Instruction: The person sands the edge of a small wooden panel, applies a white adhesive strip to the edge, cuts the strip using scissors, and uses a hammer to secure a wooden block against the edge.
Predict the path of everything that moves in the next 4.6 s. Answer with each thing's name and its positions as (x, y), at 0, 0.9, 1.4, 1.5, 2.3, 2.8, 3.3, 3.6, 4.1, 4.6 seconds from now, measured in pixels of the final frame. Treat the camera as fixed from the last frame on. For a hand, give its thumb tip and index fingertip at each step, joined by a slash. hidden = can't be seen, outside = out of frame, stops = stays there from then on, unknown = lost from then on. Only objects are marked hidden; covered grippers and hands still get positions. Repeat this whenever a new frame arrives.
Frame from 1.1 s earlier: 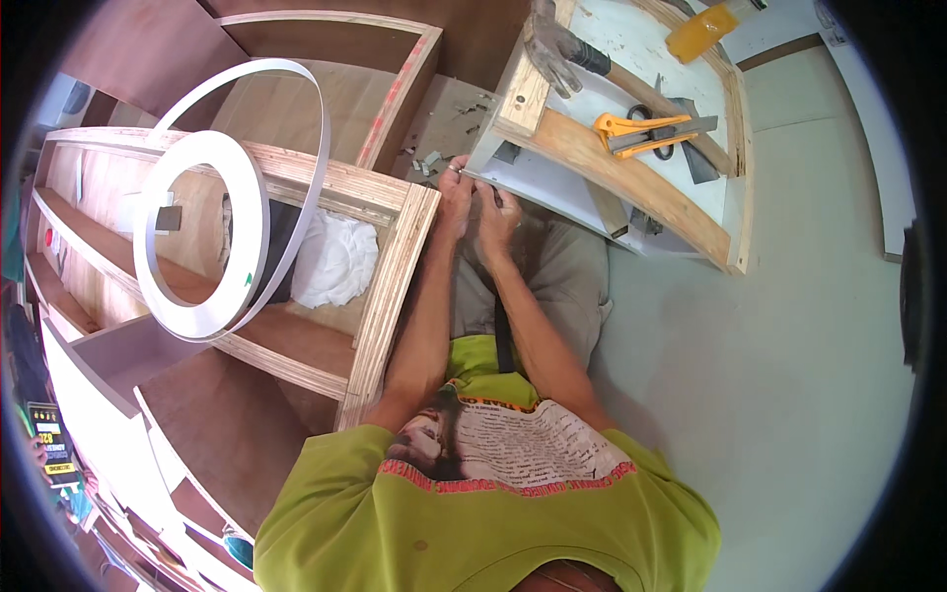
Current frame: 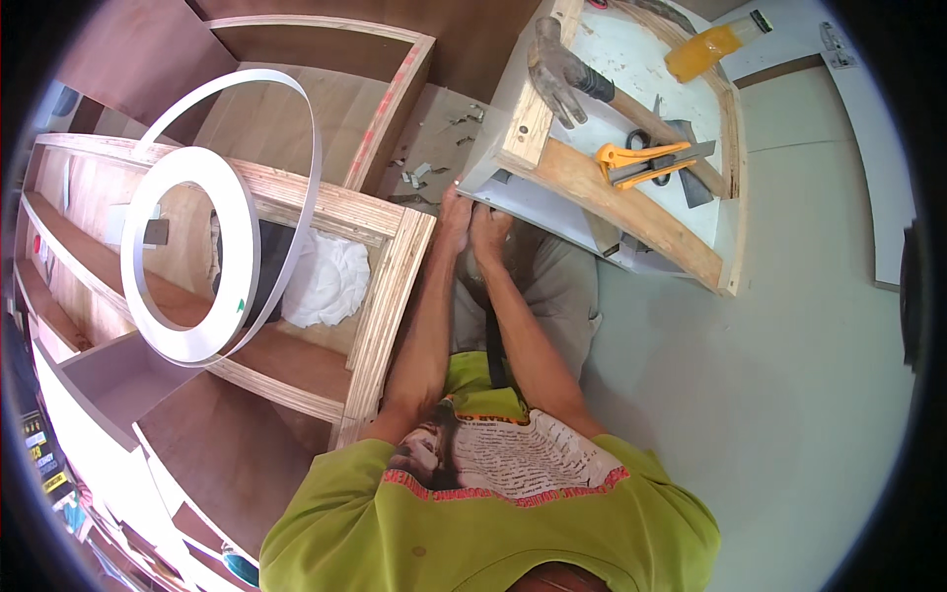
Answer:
left hand: (477, 184)/(484, 174) (483, 180)/(490, 185) (477, 177)/(486, 178) (479, 178)/(488, 176) (496, 188)/(503, 186) (501, 188)/(505, 190) (505, 184)/(508, 183) (511, 201)/(517, 195) (519, 191)/(518, 186) (515, 191)/(515, 188)
right hand: (482, 193)/(489, 187) (502, 194)/(493, 193) (511, 193)/(500, 191) (515, 196)/(504, 194) (510, 195)/(504, 192) (516, 206)/(518, 199) (526, 213)/(517, 211) (529, 212)/(524, 210) (532, 215)/(533, 208) (539, 212)/(535, 204)

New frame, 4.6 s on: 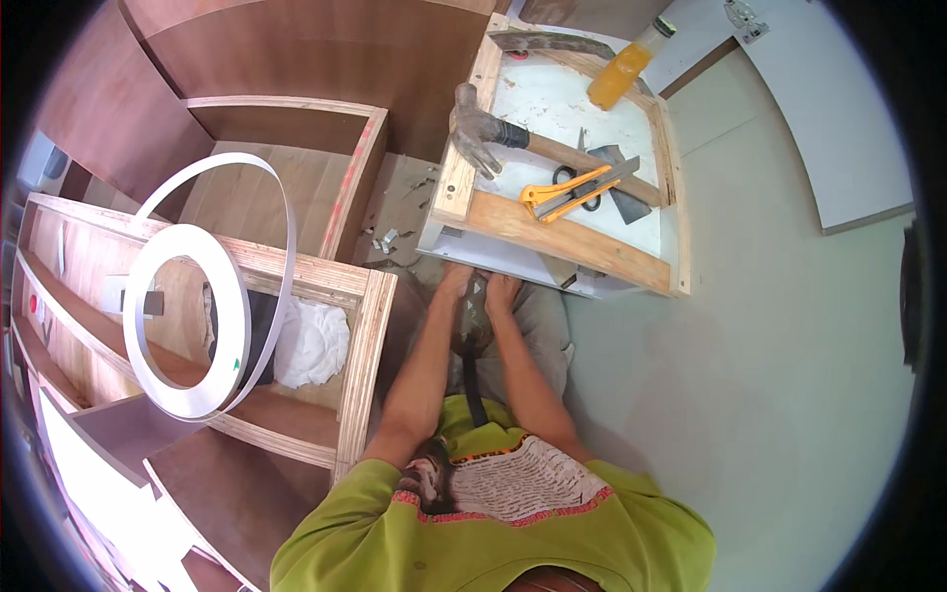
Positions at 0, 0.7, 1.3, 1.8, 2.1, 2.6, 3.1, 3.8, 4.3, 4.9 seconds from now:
left hand: (477, 244)/(478, 241) (494, 251)/(497, 250) (501, 261)/(509, 260) (502, 261)/(507, 257) (509, 257)/(512, 255) (519, 265)/(520, 262) (519, 270)/(523, 266) (529, 274)/(531, 265) (527, 265)/(529, 262) (521, 264)/(520, 255)
right hand: (502, 259)/(497, 253) (507, 263)/(503, 263) (521, 269)/(518, 262) (529, 273)/(530, 266) (527, 275)/(529, 269) (535, 268)/(536, 263) (549, 275)/(548, 269) (562, 280)/(564, 273) (560, 286)/(567, 276) (547, 277)/(553, 266)

